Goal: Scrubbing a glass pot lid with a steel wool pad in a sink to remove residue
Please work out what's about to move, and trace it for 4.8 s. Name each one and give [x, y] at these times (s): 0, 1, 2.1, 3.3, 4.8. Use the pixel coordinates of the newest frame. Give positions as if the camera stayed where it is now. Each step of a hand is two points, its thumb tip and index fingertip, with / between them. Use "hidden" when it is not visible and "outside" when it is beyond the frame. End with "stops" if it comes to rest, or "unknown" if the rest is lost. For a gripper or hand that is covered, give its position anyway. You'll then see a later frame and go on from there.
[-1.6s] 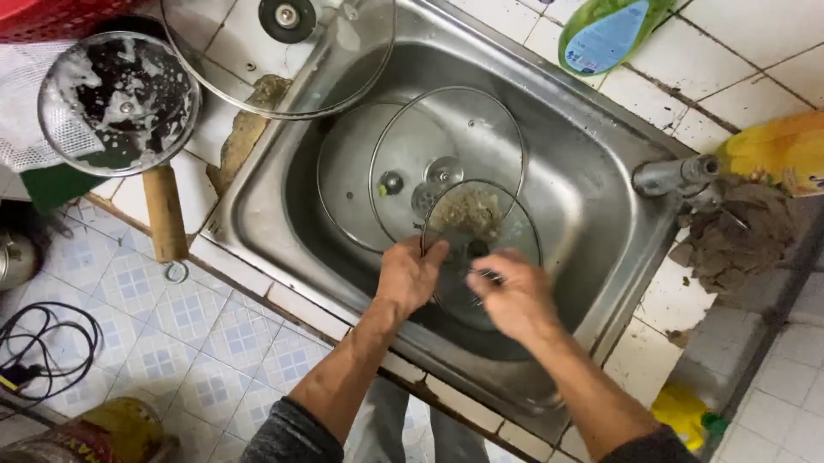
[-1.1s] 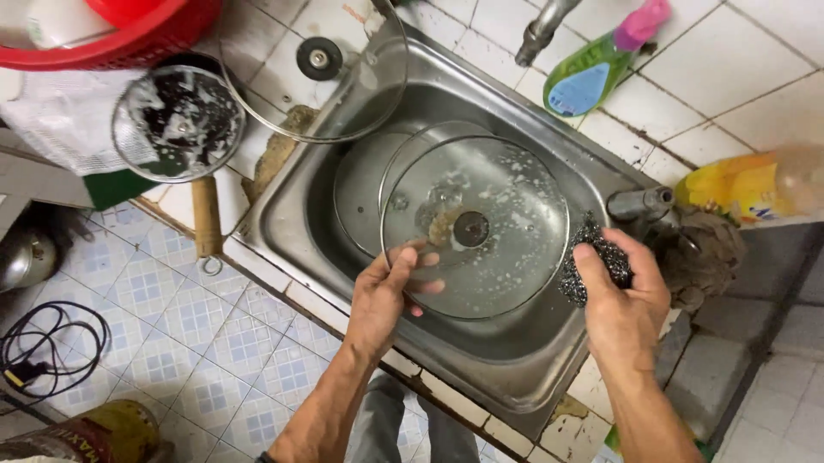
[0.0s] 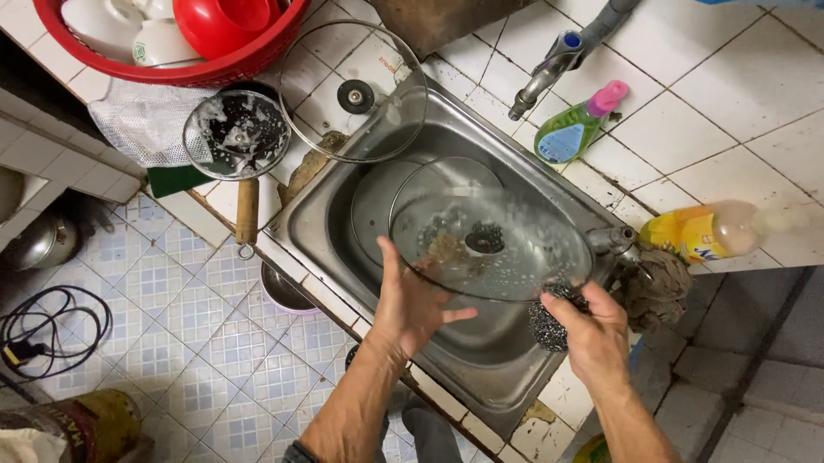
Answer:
glass pot lid with black knob: [489, 242] [477, 254] [464, 259] [525, 309] [526, 312]
steel wool pad: [558, 318] [588, 290] [553, 290] [587, 391] [558, 261]
left hand: [374, 240]/[417, 238] [406, 255]/[426, 238] [385, 274]/[418, 264] [464, 312]/[481, 312] [511, 361]/[467, 340]
right hand: [546, 300]/[553, 274] [565, 282]/[584, 262] [540, 279]/[565, 245] [577, 370]/[581, 365] [559, 250]/[552, 251]

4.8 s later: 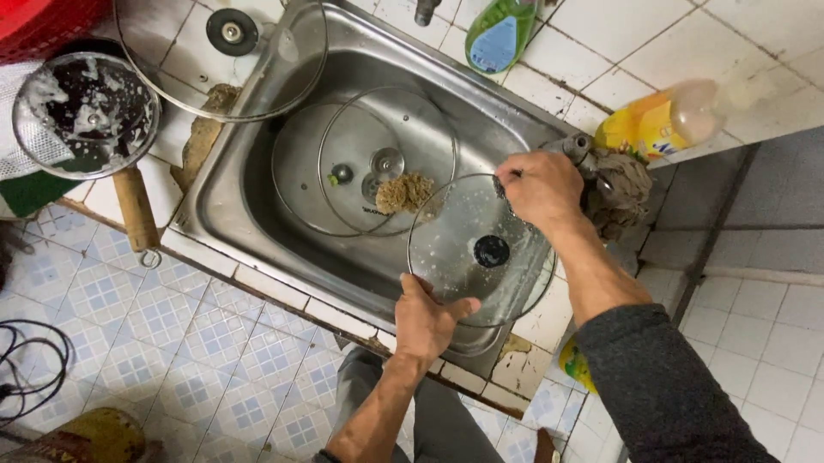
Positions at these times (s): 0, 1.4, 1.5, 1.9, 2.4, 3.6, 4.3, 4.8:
glass pot lid with black knob: [483, 250] [469, 258] [466, 261] [474, 268] [483, 278] [480, 286] [468, 291] [474, 287]
steel wool pad: [507, 188] [524, 212] [522, 218] [516, 202] [452, 210] [427, 244] [461, 231] [419, 244]
left hand: [475, 304]/[428, 292] [455, 265]/[410, 255] [449, 251]/[408, 247] [451, 264]/[411, 263] [468, 275]/[423, 269] [461, 281]/[420, 274] [458, 277]/[420, 266] [450, 278]/[414, 269]
right hand: [506, 175]/[499, 178] [507, 201]/[502, 191] [507, 206]/[502, 199] [491, 194]/[487, 187] [433, 215]/[430, 211] [422, 238]/[419, 245] [433, 226]/[431, 219] [426, 243]/[413, 240]

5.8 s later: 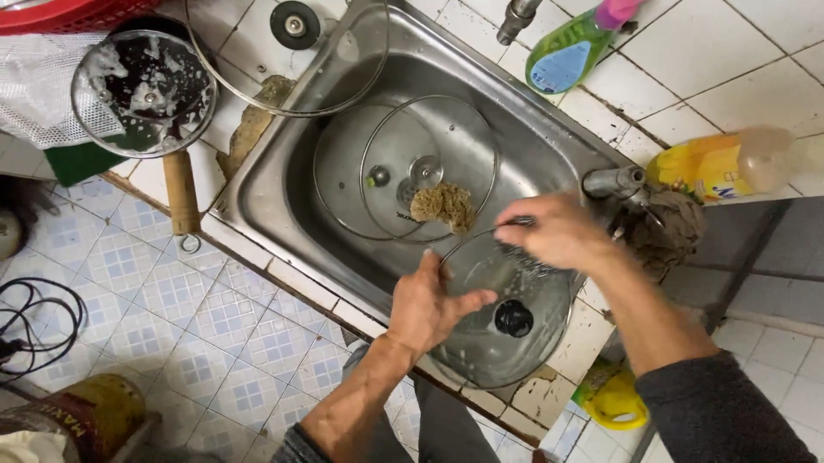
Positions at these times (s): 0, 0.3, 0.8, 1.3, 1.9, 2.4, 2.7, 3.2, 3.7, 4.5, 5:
steel wool pad: [525, 247] [524, 240] [515, 235] [554, 248] [506, 225] [507, 230] [532, 241] [514, 237] [473, 251] [484, 242] [459, 264]
left hand: [497, 301]/[451, 282] [496, 294]/[455, 283] [488, 291]/[447, 280] [489, 299]/[441, 286] [484, 283]/[450, 271] [489, 285]/[452, 275] [479, 288]/[441, 280] [491, 288]/[457, 273] [491, 292]/[456, 275] [492, 290]/[455, 278] [484, 292]/[449, 277]
right hand: [500, 237]/[497, 227] [507, 228]/[512, 218] [489, 231]/[491, 224] [529, 233]/[532, 225] [473, 227]/[479, 221] [483, 232]/[493, 231] [503, 232]/[514, 208] [482, 237]/[491, 219] [455, 250]/[468, 244] [460, 247]/[468, 239] [456, 253]/[467, 258]

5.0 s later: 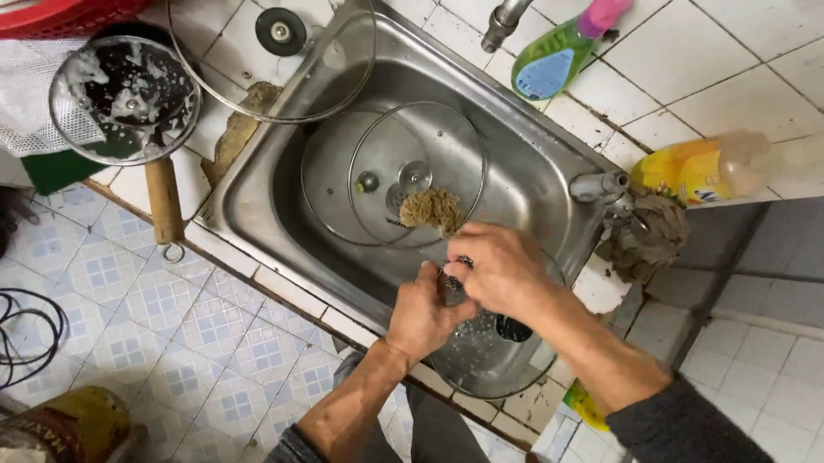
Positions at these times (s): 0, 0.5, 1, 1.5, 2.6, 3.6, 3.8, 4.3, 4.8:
glass pot lid with black knob: [498, 322] [497, 317] [505, 306] [504, 306] [508, 313] [509, 312] [509, 313] [510, 317] [510, 322]
steel wool pad: [455, 278] [502, 242] [563, 254] [544, 244] [515, 237] [522, 264] [534, 240] [482, 258] [502, 248]
left hand: [480, 305]/[444, 290] [475, 299]/[438, 292] [480, 310]/[448, 297] [490, 299]/[452, 278] [489, 292]/[456, 286] [490, 294]/[457, 286] [492, 296]/[460, 289] stops
right hand: [452, 267]/[463, 272] [472, 261]/[474, 249] [533, 232]/[532, 228] [517, 237]/[519, 231] [495, 235]/[505, 233] [505, 267]/[502, 247] [506, 232]/[518, 229] [479, 260]/[481, 266] [491, 240]/[500, 250]

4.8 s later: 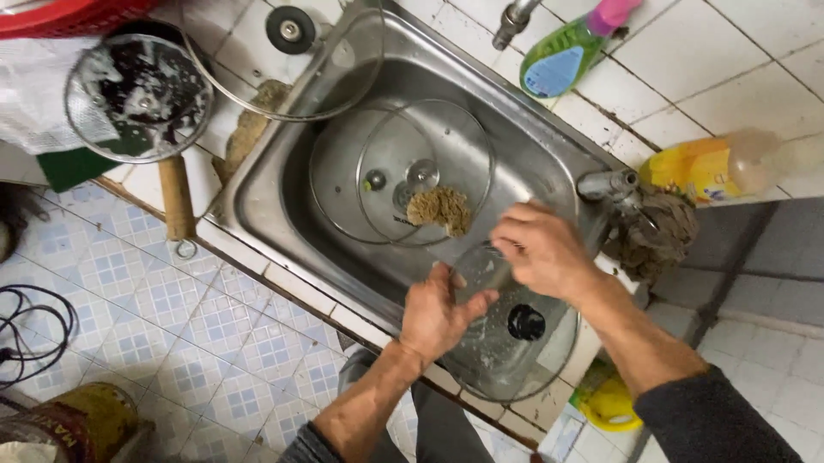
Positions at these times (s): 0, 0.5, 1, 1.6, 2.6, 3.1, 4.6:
steel wool pad: [505, 247] [550, 265] [529, 246] [561, 267] [580, 286] [574, 337] [492, 313]
left hand: [499, 299]/[463, 291] [492, 326]/[457, 316] [493, 298]/[466, 290] [489, 293]/[460, 292] [484, 291]/[457, 296] [470, 282]/[451, 295] [452, 273]/[454, 293]
right hand: [494, 239]/[503, 249] [532, 264]/[524, 253] [514, 248]/[513, 245] [545, 264]/[547, 259] [561, 280]/[561, 271] [568, 320]/[562, 315] [484, 325]/[488, 327]

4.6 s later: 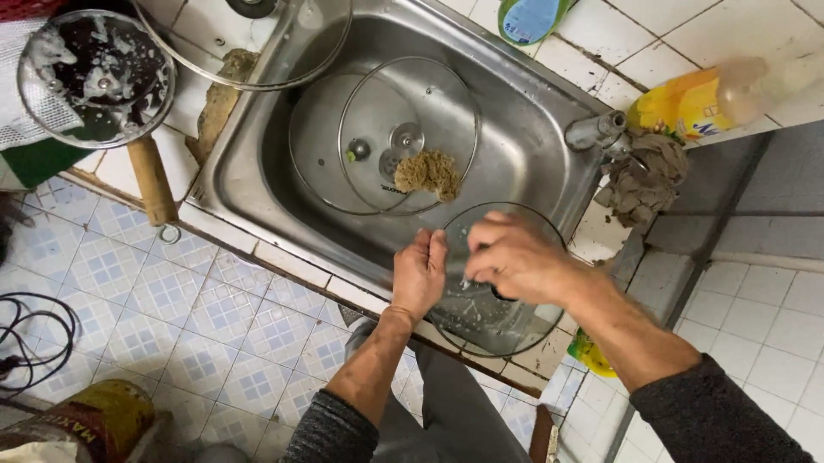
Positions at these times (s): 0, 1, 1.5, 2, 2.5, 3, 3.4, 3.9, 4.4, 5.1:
glass pot lid with black knob: [497, 279] [492, 282] [479, 225] [503, 226] [476, 233] [486, 263] [506, 291] [510, 291] stops
steel wool pad: [484, 268] [580, 261] [517, 290] [502, 284] [525, 288] [598, 293] [577, 310] [576, 273] [574, 253] [530, 214]
left hand: [442, 233]/[446, 253] [436, 229]/[438, 255] [465, 259]/[451, 271] [496, 357]/[463, 248] [382, 240]/[390, 221] [418, 250]/[427, 243] [456, 290]/[454, 288] [465, 291]/[444, 255] [480, 272]/[455, 227] [476, 258]/[461, 233]
right hand: [477, 280]/[481, 281] [562, 232]/[580, 222] [494, 267]/[500, 233] [497, 254]/[495, 209] [504, 248]/[504, 227] [583, 267]/[587, 252] [568, 289]/[571, 281] [571, 261]/[571, 251] [562, 244]/[563, 242] [515, 207]/[522, 217]

